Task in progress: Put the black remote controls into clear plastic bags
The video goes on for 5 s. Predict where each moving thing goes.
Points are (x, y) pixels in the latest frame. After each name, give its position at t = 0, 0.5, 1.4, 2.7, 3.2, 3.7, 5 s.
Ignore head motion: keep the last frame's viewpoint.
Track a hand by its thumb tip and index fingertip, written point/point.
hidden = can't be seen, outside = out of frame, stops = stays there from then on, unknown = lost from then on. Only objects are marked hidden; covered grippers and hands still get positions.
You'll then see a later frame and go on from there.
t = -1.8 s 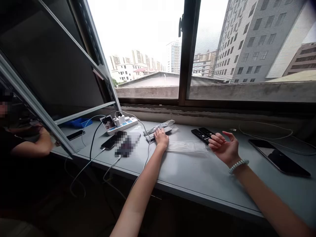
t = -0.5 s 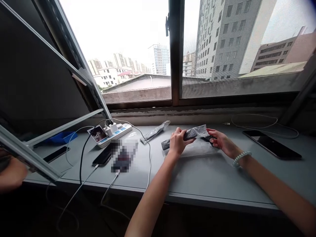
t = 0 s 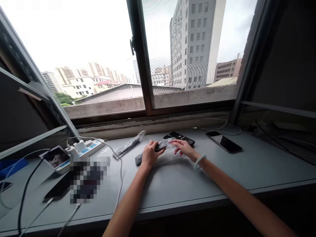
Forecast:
black remote control: (151, 153) (150, 155) (156, 153) (154, 148) (160, 144) (160, 144) (174, 138)
left hand: (164, 148)/(160, 144) (165, 153)/(162, 148) (170, 154)/(167, 147) (163, 154)/(162, 144) (159, 150)/(158, 141) (161, 149)/(156, 144) (158, 148)/(149, 156)
right hand: (172, 143)/(169, 143) (173, 148)/(172, 150) (172, 149)/(171, 151) (167, 151)/(167, 152) (173, 144)/(171, 143) (173, 139)/(172, 139) (191, 130)/(189, 131)

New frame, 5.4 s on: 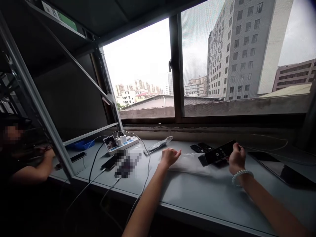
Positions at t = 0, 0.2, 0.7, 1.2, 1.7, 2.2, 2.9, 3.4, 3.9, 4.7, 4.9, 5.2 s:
black remote control: (218, 153) (220, 155) (217, 146) (204, 149) (199, 154) (202, 153) (202, 153) (202, 153) (202, 153) (205, 153) (204, 153) (203, 151)
clear plastic bag: (182, 159) (183, 161) (181, 159) (182, 164) (177, 163) (172, 162) (171, 157) (176, 158) (170, 158) stops
left hand: (180, 150)/(176, 160) (180, 149)/(176, 158) (182, 152)/(179, 155) (198, 174)/(194, 160) (197, 170)/(195, 160) (193, 167)/(192, 160) (185, 160)/(185, 156) (193, 160)/(190, 154) (182, 158)/(182, 155) (193, 161)/(187, 147) (196, 162)/(192, 155) (189, 158)/(187, 156)
right hand: (234, 143)/(231, 143) (234, 144)/(229, 144) (238, 148)/(237, 145) (212, 145)/(215, 143) (203, 158)/(201, 157) (201, 161)/(198, 155) (211, 156)/(209, 152) (211, 160)/(211, 150) stops

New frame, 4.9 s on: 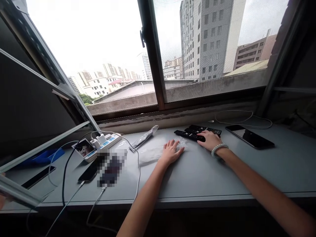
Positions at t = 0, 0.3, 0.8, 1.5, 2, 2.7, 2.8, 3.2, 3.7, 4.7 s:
black remote control: (143, 140) (143, 140) (143, 140) (143, 140) (143, 141) (157, 139) (159, 140) (164, 146) (164, 146) (168, 144)
clear plastic bag: (146, 138) (146, 138) (146, 138) (146, 138) (147, 139) (163, 136) (165, 138) (170, 144) (169, 145) (173, 144)
left hand: (184, 149)/(179, 141) (177, 146)/(175, 144) (179, 139)/(176, 133) (167, 132)/(161, 126) (152, 141)/(146, 135) (160, 136)/(163, 132) (166, 138)/(166, 133) (176, 146)/(174, 140) (178, 148)/(175, 143) (181, 147)/(178, 144)
right hand: (198, 140)/(197, 135) (198, 140)/(197, 135) (198, 140)/(197, 135) (198, 141)/(196, 135) (198, 141)/(197, 137) (197, 140)/(196, 136) (196, 140)/(196, 136) (192, 138)/(191, 138) (188, 141)/(187, 142) (189, 143)/(190, 148)

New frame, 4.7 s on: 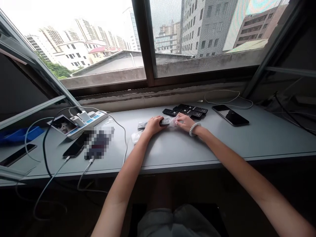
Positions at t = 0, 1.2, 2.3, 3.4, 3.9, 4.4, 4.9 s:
black remote control: (154, 123) (154, 124) (152, 122) (158, 118) (166, 114) (171, 112) (194, 107)
clear plastic bag: (159, 123) (159, 124) (157, 122) (161, 117) (163, 115) (161, 117) (159, 120)
left hand: (166, 126)/(164, 122) (168, 125)/(164, 122) (163, 125)/(162, 119) (164, 121)/(163, 114) (162, 121)/(160, 114) (164, 122)/(163, 113) (159, 114)/(155, 121)
right hand: (174, 122)/(174, 126) (170, 126)/(170, 125) (165, 121)/(167, 124) (175, 117)/(174, 116) (182, 112)/(181, 111) (180, 108)/(182, 110) (208, 98)/(207, 97)

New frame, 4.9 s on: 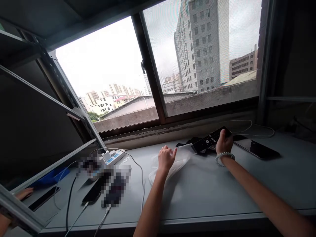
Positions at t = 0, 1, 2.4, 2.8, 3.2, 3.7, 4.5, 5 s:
black remote control: (210, 140) (206, 141) (196, 147) (191, 146) (191, 136) (199, 136) (192, 151) (182, 158)
clear plastic bag: (178, 155) (175, 163) (166, 161) (164, 159) (164, 158) (164, 157) (167, 160) (169, 160)
left hand: (176, 149)/(174, 156) (187, 163)/(184, 154) (177, 156)/(179, 154) (174, 153)/(177, 154) (178, 153)/(179, 152) (178, 154)/(178, 149) (186, 159)/(183, 156) (191, 159)/(185, 153)
right hand: (222, 130)/(222, 129) (217, 133)/(219, 129) (196, 148)/(196, 141) (199, 147)/(190, 143) (202, 139)/(195, 139) (212, 132)/(212, 130) (197, 142)/(195, 144) (187, 152)/(182, 148)

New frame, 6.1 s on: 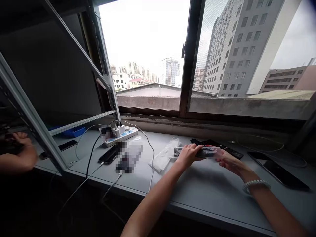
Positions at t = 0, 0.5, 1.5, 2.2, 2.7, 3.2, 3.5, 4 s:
black remote control: (201, 144) (201, 144) (201, 144) (201, 144) (206, 145) (204, 145) (209, 142) (209, 131)
clear plastic bag: (166, 155) (166, 155) (166, 155) (166, 155) (166, 153) (167, 151) (168, 148) (176, 144)
black remote control: (195, 152) (190, 156) (185, 164) (185, 158) stops
clear plastic bag: (197, 152) (195, 155) (190, 163) (190, 157) stops
left hand: (205, 158)/(203, 146) (211, 161)/(208, 147) (209, 164)/(206, 160) (187, 150)/(196, 150) (180, 143)/(184, 144) (177, 143)/(178, 145) (179, 141)/(179, 140) (183, 137)/(187, 141)
right hand: (210, 150)/(204, 147) (210, 153)/(206, 146) (216, 153)/(214, 150) (213, 152)/(213, 149) (213, 156)/(213, 146) (212, 151)/(209, 145) (217, 145)/(214, 139) (224, 143)/(218, 135)

